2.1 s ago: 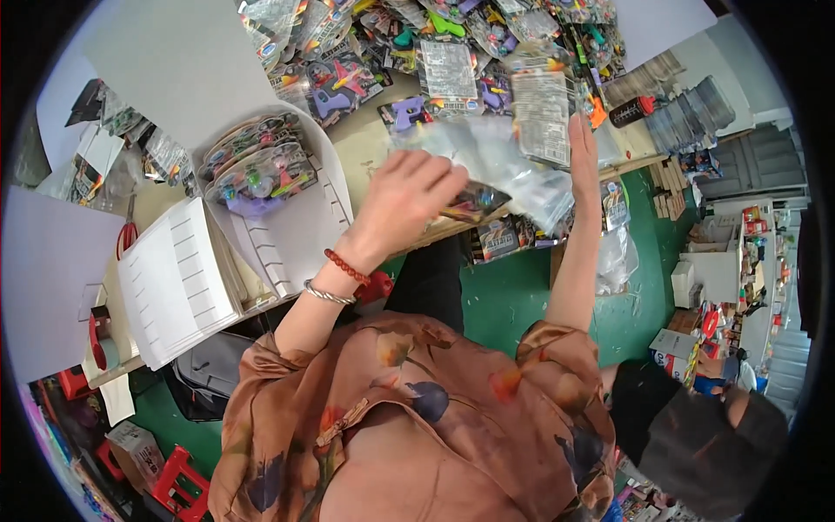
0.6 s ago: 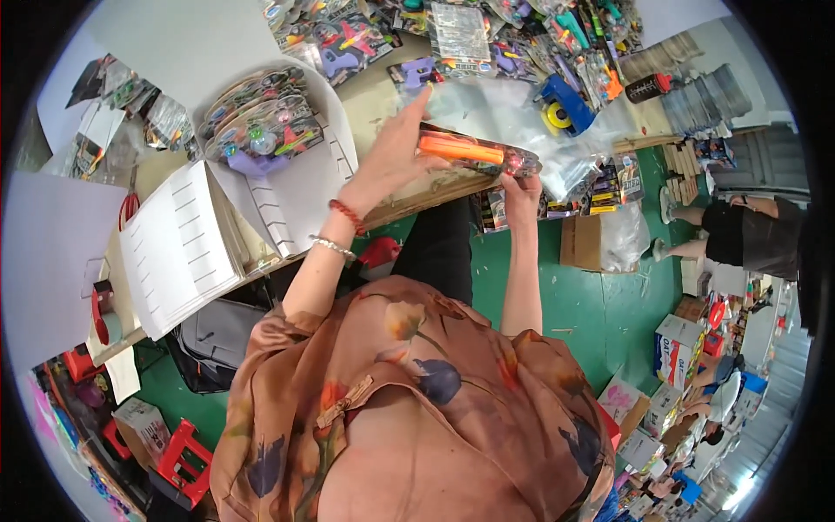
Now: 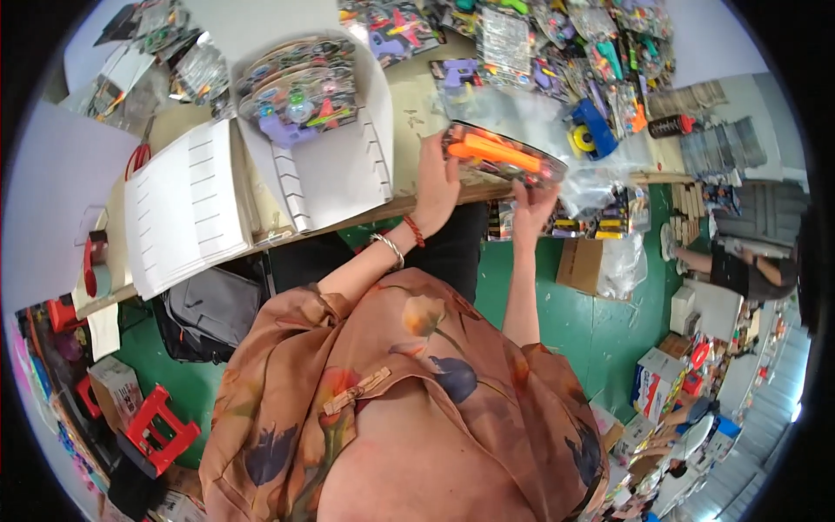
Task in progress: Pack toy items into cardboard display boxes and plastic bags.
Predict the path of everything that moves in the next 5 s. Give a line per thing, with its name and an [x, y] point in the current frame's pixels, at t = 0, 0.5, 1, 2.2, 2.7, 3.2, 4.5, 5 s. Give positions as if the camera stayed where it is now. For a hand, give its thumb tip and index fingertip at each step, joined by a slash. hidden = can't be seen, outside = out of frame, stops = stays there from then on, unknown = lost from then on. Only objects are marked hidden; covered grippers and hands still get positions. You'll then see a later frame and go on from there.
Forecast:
orange toy gun blister packs: [502, 154] [341, 104] [328, 111] [316, 125] [322, 118] stops
teal toy gun blister packs: hidden hidden hidden hidden [469, 1] outside [498, 142] [504, 145]
left hand: [453, 157]/[445, 131] [321, 138]/[302, 129] [327, 134]/[311, 126] [398, 175]/[396, 158] [463, 19]/[450, 25] [453, 8]/[449, 11] [446, 143]/[442, 116] [440, 160]/[433, 144]
right hand: [520, 181]/[550, 167] [370, 94]/[349, 53] [355, 92]/[297, 72] [348, 111]/[299, 84] [525, 52]/[545, 57] [536, 50]/[539, 54] [528, 175]/[545, 134] [555, 173]/[561, 164]

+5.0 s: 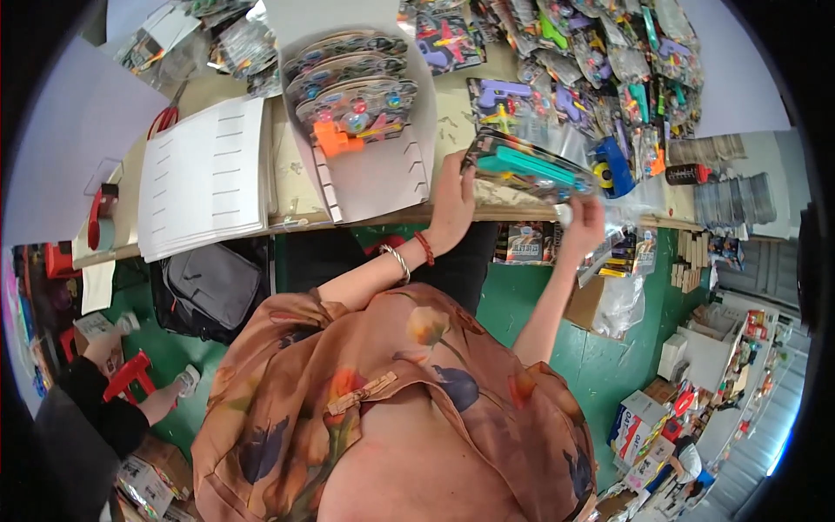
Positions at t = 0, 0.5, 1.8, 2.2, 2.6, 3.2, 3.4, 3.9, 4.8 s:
teal toy gun blister packs: [530, 167] [395, 128] [353, 140] [370, 135] stops
purple toy gun pack with pink plane: [447, 42] [447, 42] [447, 42] [447, 42] [446, 37] [515, 70] [532, 91] [535, 165] [494, 164]
purple toy gun pack with yellow plane: [506, 104] [506, 104] [506, 104] [506, 104] [505, 98] [625, 66] [631, 109] [567, 139] [538, 166]
left hand: [470, 171]/[465, 155] [377, 155]/[366, 144] [375, 186]/[377, 172] [480, 127]/[469, 117] [441, 45]/[437, 59] [494, 86]/[504, 83] [502, 120]/[512, 116] [502, 184]/[508, 189] [477, 170]/[497, 166]
right hand: [574, 200]/[581, 193] [470, 106]/[456, 91] [385, 117]/[356, 101] [504, 86]/[506, 67] [501, 92]/[503, 55] [634, 73]/[655, 71] [664, 125]/[679, 115] [599, 153]/[583, 119] [575, 153]/[583, 141]

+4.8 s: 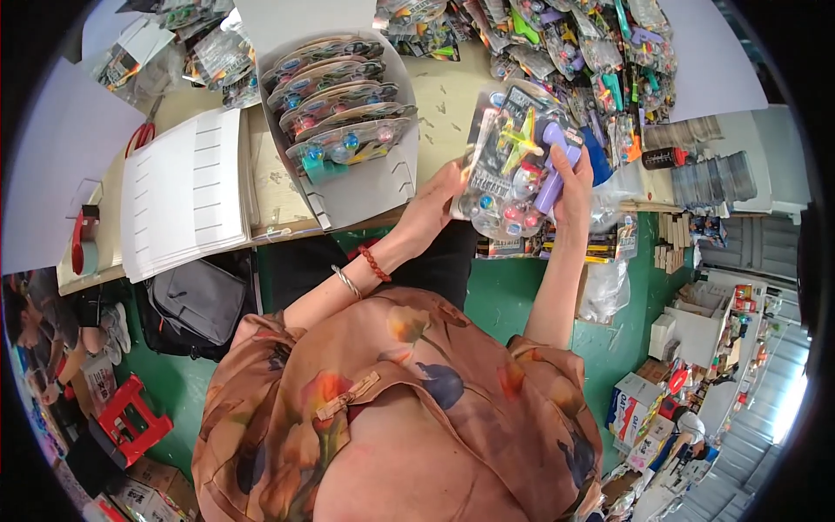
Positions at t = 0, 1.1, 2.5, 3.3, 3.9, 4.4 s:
purple toy gun pack with pink plane: [472, 163] [508, 150] [358, 154] [344, 157] [332, 171] [332, 164]
purple toy gun pack with yellow plane: [517, 163] [503, 160] [375, 157] [368, 159] [357, 171] [355, 167]
left hand: [458, 171]/[477, 166] [483, 169]/[487, 139] [369, 185]/[329, 175] [360, 190]/[336, 178] [341, 198]/[323, 181] [346, 204]/[337, 193]
right hand: [553, 148]/[559, 135] [523, 163]/[556, 122] [454, 131]/[420, 115] [437, 131]/[396, 114] [417, 166]/[385, 146] [405, 153]/[369, 137]

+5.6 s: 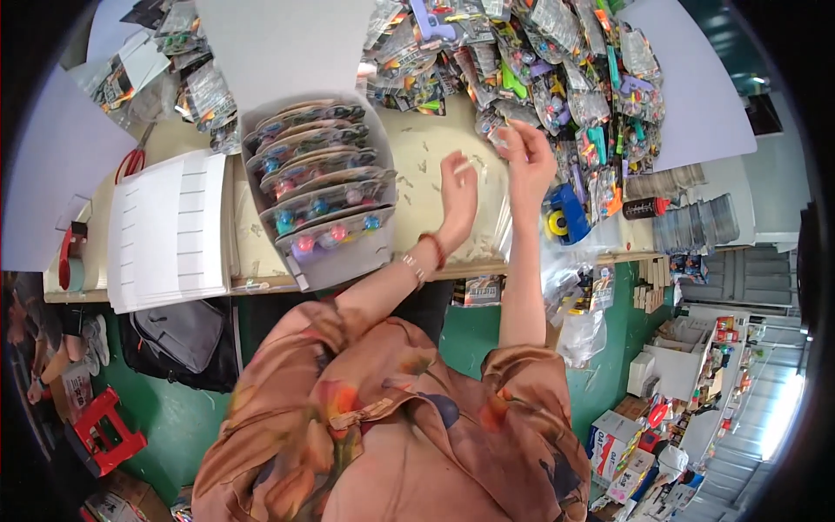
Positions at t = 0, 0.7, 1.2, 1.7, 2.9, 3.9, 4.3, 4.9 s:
orange toy gun blister packs: hidden [482, 68] [469, 166] [474, 263] [464, 244] [357, 265] [360, 263] [331, 276]
left hand: [470, 170]/[457, 155] [486, 77]/[471, 82] [447, 190]/[433, 186] [411, 221]/[451, 239] [414, 271]/[401, 234] [336, 293]/[313, 276] [339, 301]/[319, 281] [282, 311]/[276, 301]
right hand: [505, 138]/[506, 127] [525, 101]/[525, 101] [523, 170]/[511, 163] [538, 286]/[528, 290] [493, 261]/[507, 249] [448, 265]/[425, 254] [448, 258]/[426, 245] [403, 269]/[365, 258]

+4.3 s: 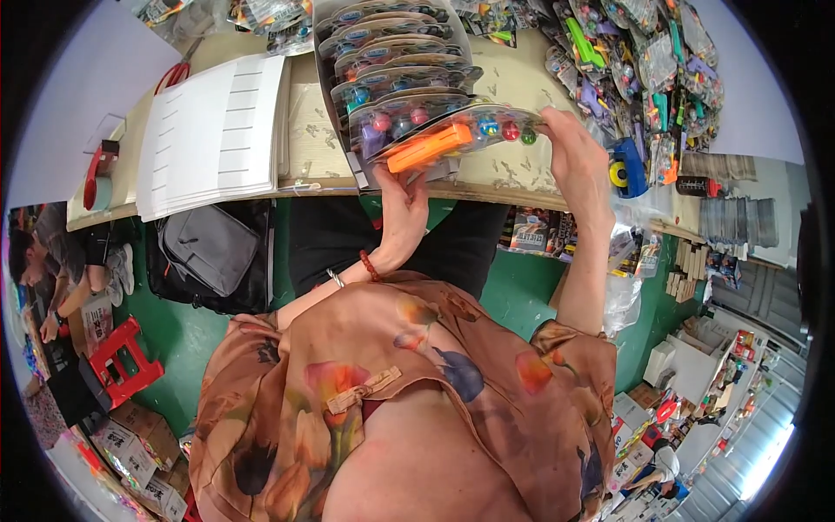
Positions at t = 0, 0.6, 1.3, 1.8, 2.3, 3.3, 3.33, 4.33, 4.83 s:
white cardboard display box with printed black lid: [397, 94] [397, 94] [397, 94] [399, 85] [424, 72] [384, 73] [384, 72] [395, 75] [410, 71]
orange toy gun blister packs: [454, 138] [427, 143] [400, 147] [411, 163] stops
left hand: [420, 181]/[403, 155] [356, 182]/[352, 167] [355, 180]/[307, 138] [314, 94]/[341, 79] [315, 76]/[336, 55] [359, 132]/[317, 76] [355, 131]/[313, 79] [362, 157]/[359, 143] [359, 154]/[350, 141]
right hand: [556, 136]/[543, 112] [515, 133]/[482, 108] [455, 133]/[425, 108] [494, 98]/[473, 79] [538, 100]/[530, 71] [549, 10]/[491, 32] [531, 28]/[492, 38] [475, 116]/[483, 20] [493, 107]/[481, 27]

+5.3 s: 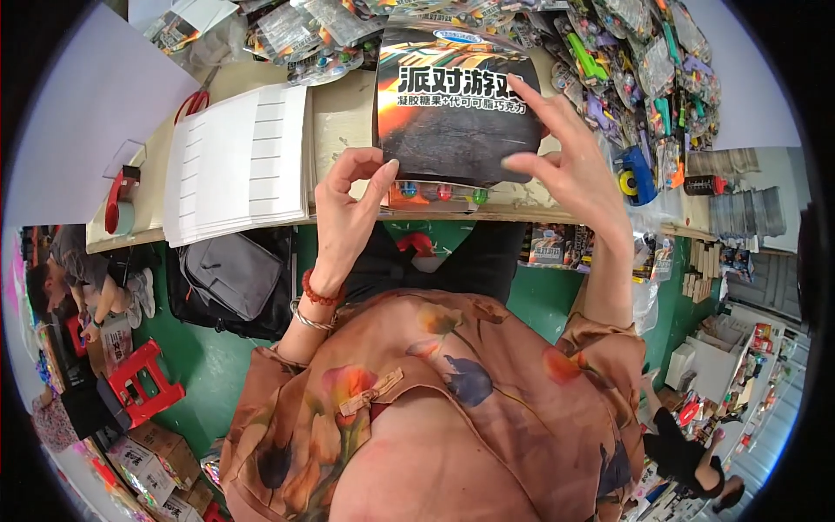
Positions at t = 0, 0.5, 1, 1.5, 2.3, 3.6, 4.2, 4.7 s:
clear plastic bags: [639, 219] [639, 219] [639, 219] [639, 219] [639, 219] [639, 219] [630, 189] [623, 180]
left hand: [394, 166]/[383, 157] [413, 150]/[399, 78] [410, 95]/[409, 58] [405, 151]/[404, 107] [464, 150]/[481, 120] [623, 194]/[617, 160] [596, 150]/[576, 136] [575, 133]/[575, 134]
right hand: [516, 159]/[514, 81] [509, 168]/[517, 94] [538, 117]/[533, 67] [518, 164]/[514, 116] [512, 169]/[532, 139] [614, 194]/[620, 178] [644, 237]/[639, 240] [637, 189]/[665, 177]

